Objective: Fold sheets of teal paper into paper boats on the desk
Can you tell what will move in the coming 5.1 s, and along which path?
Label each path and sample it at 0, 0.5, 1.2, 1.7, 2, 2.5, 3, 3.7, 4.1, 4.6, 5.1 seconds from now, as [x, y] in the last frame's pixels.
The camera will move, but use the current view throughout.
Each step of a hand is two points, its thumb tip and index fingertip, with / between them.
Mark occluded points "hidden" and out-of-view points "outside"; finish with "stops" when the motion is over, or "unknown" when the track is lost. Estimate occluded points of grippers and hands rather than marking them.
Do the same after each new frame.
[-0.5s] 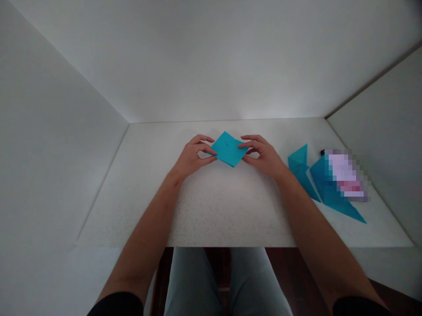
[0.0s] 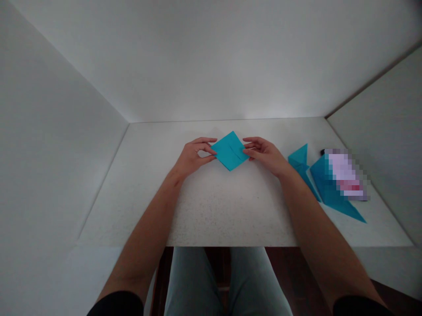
teal origami paper: [231, 151] [232, 147] [233, 155] [228, 160] [229, 156] [229, 150] [233, 152] [230, 154] [230, 154] [228, 158] [227, 148]
left hand: [219, 156]/[215, 155] [222, 162]/[216, 149] [217, 155]/[222, 149] [221, 153]/[223, 146] [218, 148]/[216, 147] [213, 146]/[212, 143] [229, 169]/[228, 146] [229, 172]/[229, 145] [228, 171]/[229, 146] [224, 165]/[229, 142] [223, 156]/[225, 137]
right hand: [242, 151]/[242, 141] [245, 147]/[246, 144] [247, 145]/[244, 143] [237, 153]/[235, 148] [241, 152]/[241, 150] [249, 144]/[246, 144] [241, 153]/[245, 146] [229, 164]/[227, 139] [230, 165]/[227, 137] [232, 158]/[222, 144] [241, 146]/[233, 143]

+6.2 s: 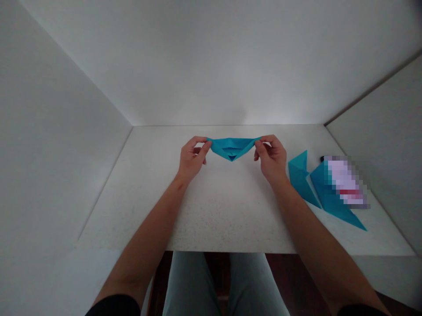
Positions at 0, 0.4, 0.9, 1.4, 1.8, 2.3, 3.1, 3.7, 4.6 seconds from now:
teal origami paper: [233, 147] [238, 142] [230, 161] [230, 152] [231, 153] [238, 151] [237, 154] [230, 152] [306, 182]
left hand: [212, 142]/[209, 143] [212, 145]/[207, 141] [228, 178]/[228, 149] [231, 165]/[228, 157] [232, 170]/[227, 164] [228, 170]/[223, 172] [224, 165]/[218, 169] [202, 138]/[207, 151] [228, 204]/[225, 184]
right hand: [256, 142]/[259, 143] [271, 136]/[273, 138] [251, 149]/[251, 147] [237, 156]/[239, 155] [234, 156]/[235, 163] [249, 144]/[253, 159] [255, 141]/[253, 146] [251, 153]/[253, 148] [316, 208]/[307, 203]

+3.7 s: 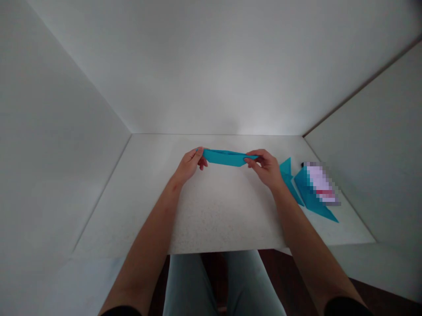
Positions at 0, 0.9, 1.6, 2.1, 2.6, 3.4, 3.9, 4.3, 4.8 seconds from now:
teal origami paper: [228, 158] [291, 184] [296, 198] [296, 198] [296, 198] [266, 186] [209, 147] [211, 155] [211, 154]
left hand: [203, 146]/[206, 158] [226, 206]/[222, 188] [227, 207]/[221, 188] [226, 207]/[220, 187] [226, 206]/[219, 187] [228, 206]/[220, 185] [210, 148]/[196, 142] [204, 150]/[199, 143] [205, 149]/[202, 146]
right hand: [245, 160]/[247, 155] [300, 206]/[293, 203] [367, 292]/[338, 238] unknown

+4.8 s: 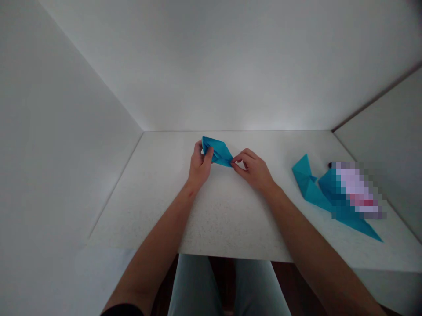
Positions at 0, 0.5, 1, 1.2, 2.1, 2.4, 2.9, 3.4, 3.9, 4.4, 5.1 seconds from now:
teal origami paper: [218, 152] [220, 155] [227, 158] [227, 160] [235, 160] [239, 162] [228, 155] [234, 172] [237, 171] [229, 170] [233, 167]
left hand: [211, 147]/[209, 143] [212, 149]/[197, 134] [224, 164]/[220, 155] [219, 160]/[221, 157] [227, 167]/[224, 166] [228, 162]/[225, 162] [213, 145]/[211, 149] [232, 167]/[228, 165] [232, 163]/[233, 162] [225, 157]/[233, 155] [216, 146]/[218, 147]
right hand: [233, 163]/[232, 163] [241, 156]/[240, 157] [244, 153]/[243, 155] [244, 154]/[244, 153] [256, 147]/[256, 146] [261, 143]/[263, 142] [246, 160]/[245, 148] [243, 173]/[239, 166] [247, 158]/[242, 154] [245, 152]/[241, 155] [270, 141]/[269, 136]

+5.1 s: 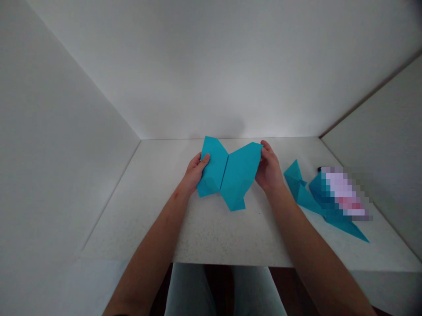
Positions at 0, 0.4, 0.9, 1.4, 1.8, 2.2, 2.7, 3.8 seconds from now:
teal origami paper: [228, 173] [225, 167] [220, 169] [219, 161] [220, 162] [224, 171] [229, 161] [224, 171]
left hand: [210, 154]/[213, 155] [209, 153]/[205, 157] [212, 154]/[210, 158] [211, 153]/[211, 152] [212, 153]/[215, 158] [222, 161]/[220, 162] [208, 156]/[203, 152] [219, 170]/[221, 160]
right hand: [261, 148]/[260, 143] [247, 159]/[239, 153] [223, 179]/[215, 167] [225, 171]/[223, 157] [223, 174]/[223, 153] [216, 193]/[237, 144] [251, 152]/[260, 142] [220, 179]/[218, 166]

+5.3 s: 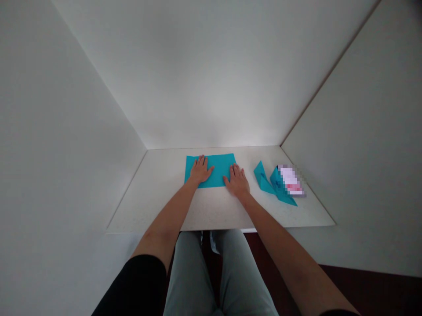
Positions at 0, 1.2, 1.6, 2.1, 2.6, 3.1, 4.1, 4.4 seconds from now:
teal origami paper: [213, 170] [159, 190] [153, 191] stops
teal paper boat: [263, 179] [263, 179] [260, 173] [252, 172] [221, 161] [216, 159] [220, 168] [222, 169]
left hand: [212, 166]/[206, 158] [173, 193]/[152, 190] [169, 193]/[148, 191] [166, 194]/[147, 192] [215, 161]/[216, 163] [215, 167]/[211, 169] [211, 172]/[215, 175] [213, 171]/[217, 176]
right hand: [224, 176]/[231, 166] [226, 173]/[229, 164] [259, 171]/[258, 167] [256, 172]/[256, 173] [222, 162]/[219, 162] [230, 155]/[221, 159] [219, 162]/[220, 164] [223, 158]/[224, 164]

